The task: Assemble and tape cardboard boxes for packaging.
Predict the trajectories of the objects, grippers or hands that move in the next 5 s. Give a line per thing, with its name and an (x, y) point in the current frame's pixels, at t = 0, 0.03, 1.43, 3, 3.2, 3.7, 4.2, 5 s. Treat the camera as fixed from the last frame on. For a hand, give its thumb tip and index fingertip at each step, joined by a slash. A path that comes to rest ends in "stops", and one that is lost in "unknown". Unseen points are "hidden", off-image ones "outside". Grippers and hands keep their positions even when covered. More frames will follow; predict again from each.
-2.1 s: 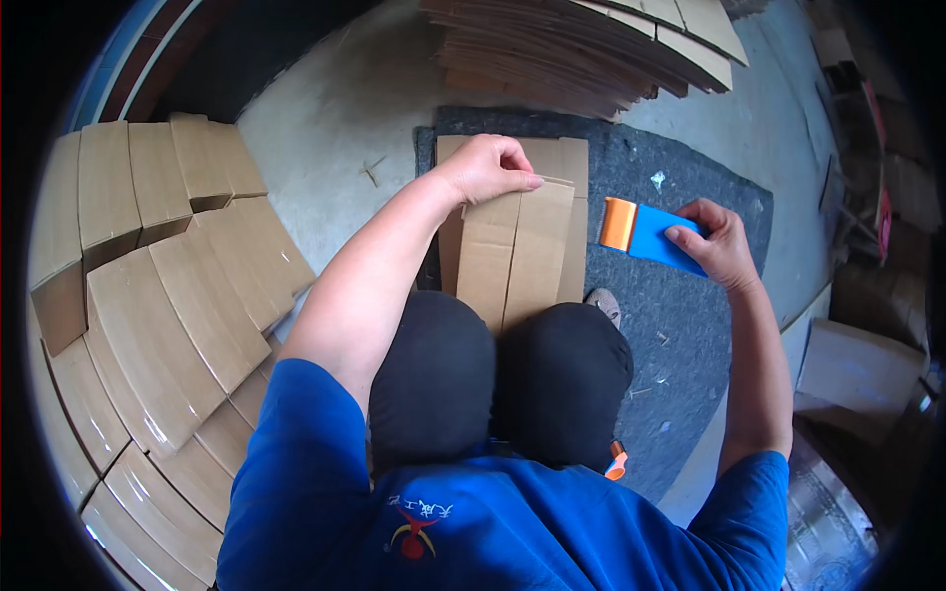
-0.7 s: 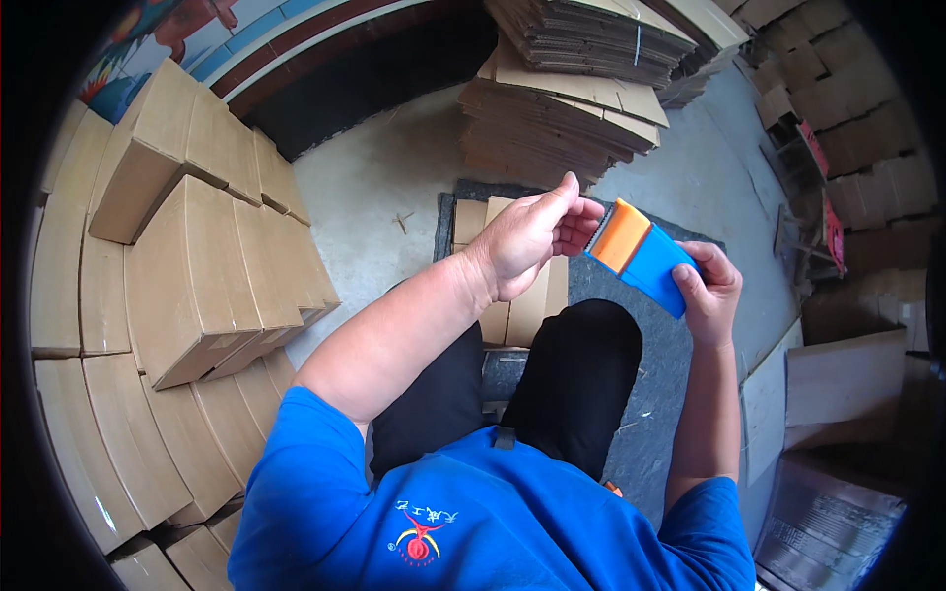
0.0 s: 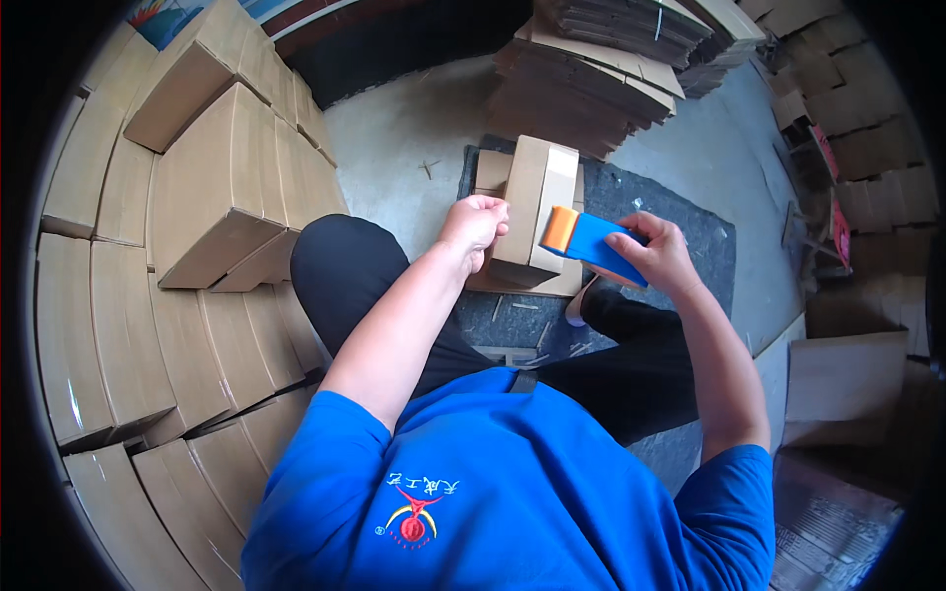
blue and orange tape dispenser: (594, 244) (600, 253) (613, 285) (592, 333) (503, 340) (622, 283) (623, 269) (622, 202)
brown cardboard box: (534, 210) (534, 210) (533, 212) (534, 210) (527, 217) (555, 222) (547, 224) (548, 225)
left hand: (507, 204)/(509, 207) (494, 208)/(496, 209) (556, 280)/(546, 222) (542, 196)/(543, 183) (561, 176)/(554, 140) (530, 190)/(497, 159) (508, 196)/(486, 173) (533, 157)/(561, 188)
right hand: (610, 239)/(617, 231) (615, 245)/(622, 237) (625, 277)/(629, 269) (555, 312)/(559, 284) (505, 319)/(522, 316) (618, 265)/(628, 243) (621, 253)/(617, 244) (637, 197)/(637, 184)

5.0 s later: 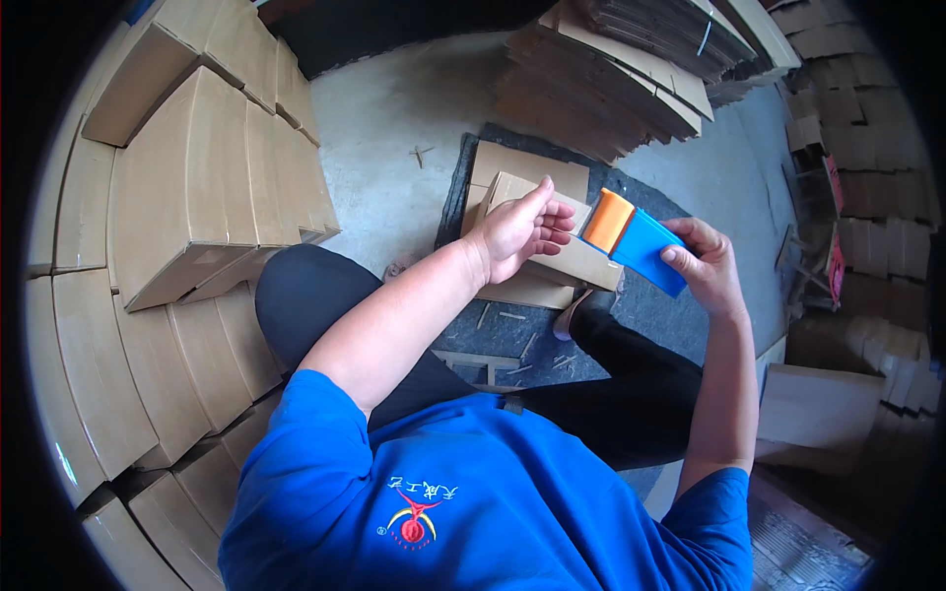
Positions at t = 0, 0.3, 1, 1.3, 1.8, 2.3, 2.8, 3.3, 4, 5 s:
blue and orange tape dispenser: (639, 244) (622, 247) (594, 245) (582, 240) (583, 248) (574, 244) (574, 244) (574, 244) (574, 244) (631, 278)
brown cardboard box: (559, 236) (559, 236) (559, 236) (559, 236) (559, 236) (524, 245) (528, 243) (533, 244) (540, 240) (534, 247)
left hand: (547, 179)/(573, 214) (552, 186)/(577, 212) (474, 190)/(473, 193) (465, 184)/(464, 190) (474, 201)/(472, 206) (468, 196)/(469, 201) (474, 198)/(476, 202) (481, 228)/(447, 230) (470, 178)/(451, 179) (498, 186)/(479, 182)
right hand: (660, 252)/(659, 230) (636, 249)/(636, 233) (595, 228)/(607, 222) (580, 219)/(593, 214) (555, 223)/(568, 200) (495, 192)/(521, 191) (502, 190)/(518, 189) (500, 189)/(522, 188) (531, 169)/(544, 174) (652, 265)/(667, 270)

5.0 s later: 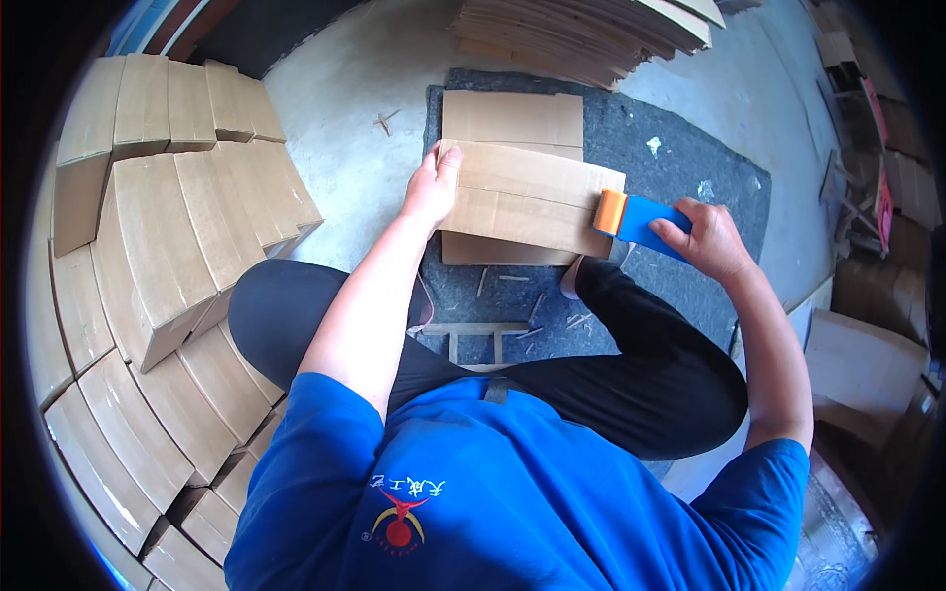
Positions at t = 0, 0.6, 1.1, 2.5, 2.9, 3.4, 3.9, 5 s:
blue and orange tape dispenser: (646, 223) (626, 211) (670, 232) (644, 239) (608, 256) (641, 243) stops
brown cardboard box: (528, 198) (524, 194) (528, 194) (527, 196) (529, 200) (532, 200) (532, 200) (550, 208)
left hand: (455, 148)/(442, 144) (583, 231)/(579, 168) (609, 241)/(589, 165) (594, 228)/(602, 201) (594, 261)/(613, 181) (598, 250)/(608, 170) (596, 206)/(605, 173) (497, 188)/(502, 146)
right hand: (655, 223)/(678, 225) (648, 217)/(674, 219) (698, 239)/(708, 239) (642, 225)/(645, 190) (604, 278)/(625, 197) (602, 263)/(619, 180) (610, 255)/(614, 181) (626, 245)/(638, 193)

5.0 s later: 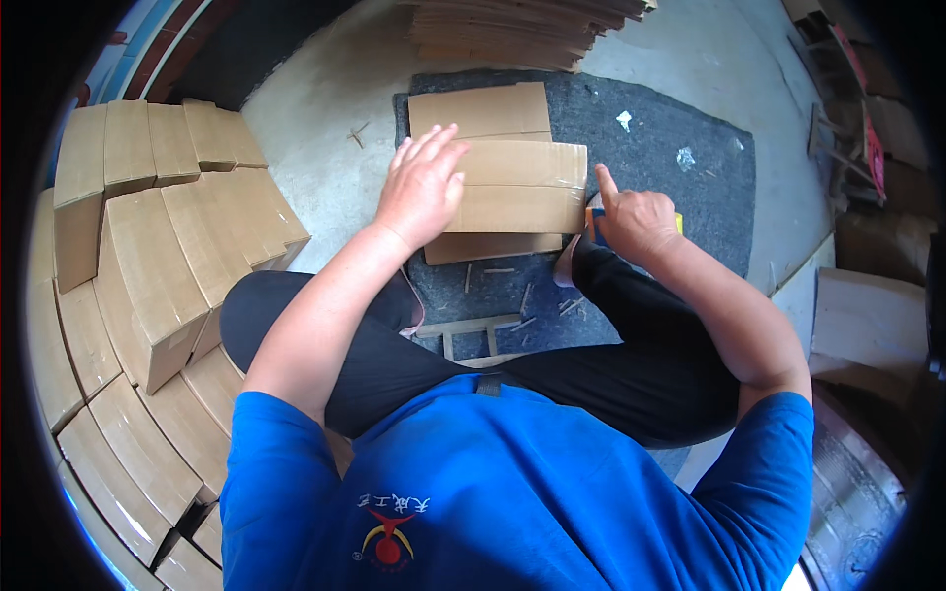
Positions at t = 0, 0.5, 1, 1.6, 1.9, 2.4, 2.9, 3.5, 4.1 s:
blue and orange tape dispenser: (628, 225) (640, 182) (629, 200) (582, 242) (589, 244) (497, 128) (172, 262) (437, 196) (383, 211)
brown cardboard box: (506, 188) (490, 183) (487, 184) (486, 182) (486, 182) (94, 293) (83, 421) (83, 421) (108, 302)
left hand: (459, 179)/(458, 139) (550, 236)/(547, 169) (544, 235)/(550, 174) (457, 184)/(422, 148) (443, 181)/(419, 161) (273, 248)/(162, 262) (198, 359)/(148, 390) (119, 401)/(99, 411) (69, 227)/(63, 237)
right hand: (601, 219)/(605, 165) (574, 183)/(599, 178) (600, 212)/(569, 172) (578, 228)/(600, 166) (564, 201)/(581, 185) (474, 71)/(472, 33) (134, 259)/(132, 212) (424, 143)/(433, 112) (387, 158)/(395, 128)

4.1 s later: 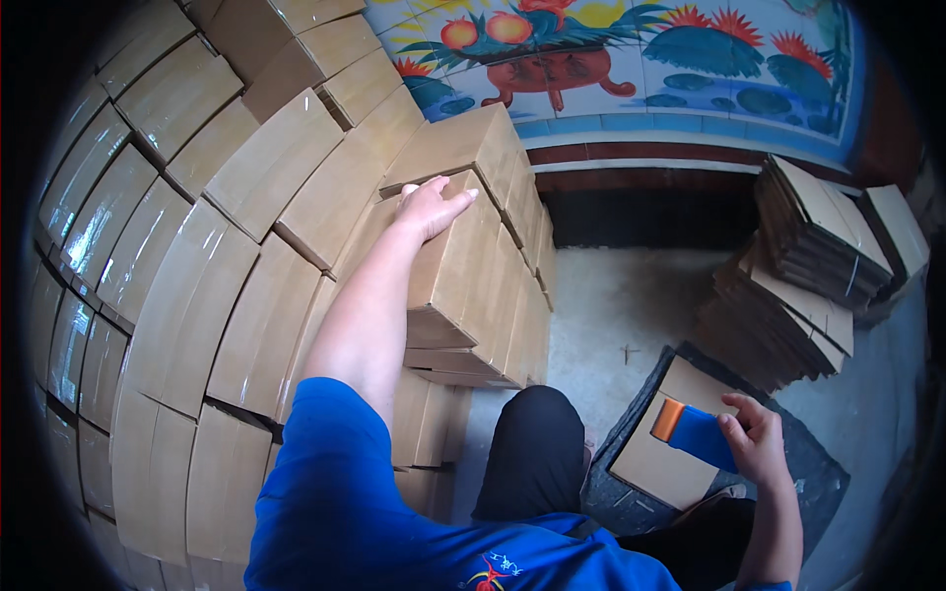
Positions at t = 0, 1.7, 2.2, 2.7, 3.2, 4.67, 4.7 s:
blue and orange tape dispenser: (696, 433) (785, 506) (729, 505) (697, 485) (729, 497) (736, 483) (738, 482)
brown cardboard box: (429, 266) (452, 273) stops
brown cardboard box: (676, 443) (701, 436) (702, 428) (699, 441) stops
left hand: (476, 195)/(440, 179) (650, 437)/(639, 429) (679, 477)/(685, 442) (711, 429)/(699, 433) (688, 434)/(688, 419) (722, 405)/(743, 381) (720, 402)/(741, 378)
right hand: (723, 414)/(725, 400) (809, 509)/(817, 496) (729, 482)/(738, 490) (691, 458)/(707, 475) (704, 459)/(706, 467) (723, 437)/(724, 448) (722, 437)/(724, 448)

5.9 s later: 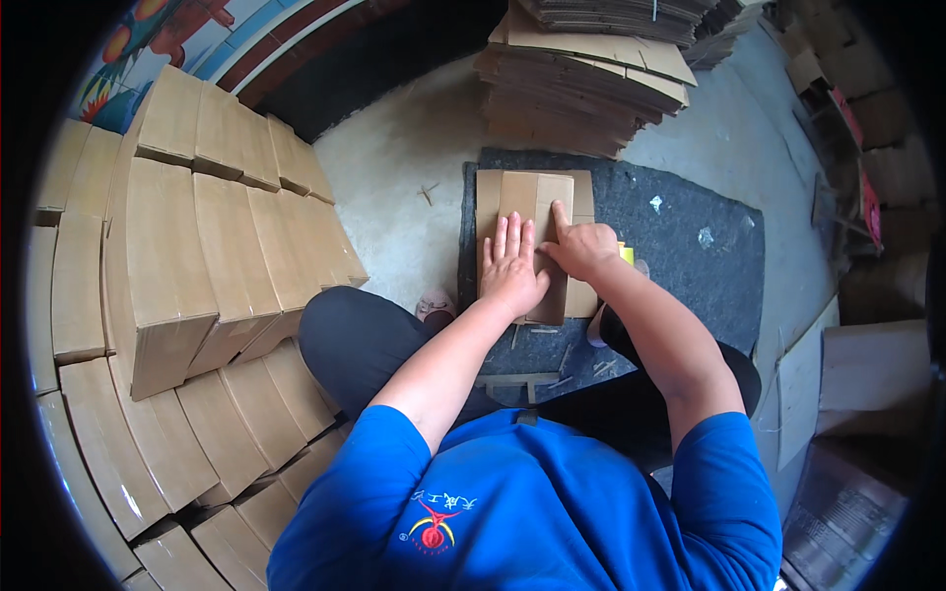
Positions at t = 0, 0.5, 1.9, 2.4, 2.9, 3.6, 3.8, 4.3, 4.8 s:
blue and orange tape dispenser: (618, 256) (587, 232) (594, 203) (584, 214) (580, 219) (580, 221) (590, 220) (638, 187) (582, 199)
brown cardboard box: (532, 248) (531, 245) (533, 236) (531, 238) (529, 237) (532, 225) stops
left hand: (548, 275)/(526, 219) (552, 269)/(532, 223) (527, 287)/(533, 228) (517, 324)/(537, 269) (512, 334)/(537, 262) (529, 265)/(532, 248) (537, 236)/(543, 224) (547, 126)/(595, 160) (537, 182)/(548, 180)
right hand: (544, 249)/(563, 204) (559, 228)/(559, 169) (553, 193)/(554, 166) (547, 192)/(558, 185) (543, 195)/(554, 184) (547, 200)/(556, 188) (563, 201)/(570, 183) (672, 177)/(664, 173) (609, 185)/(611, 184)

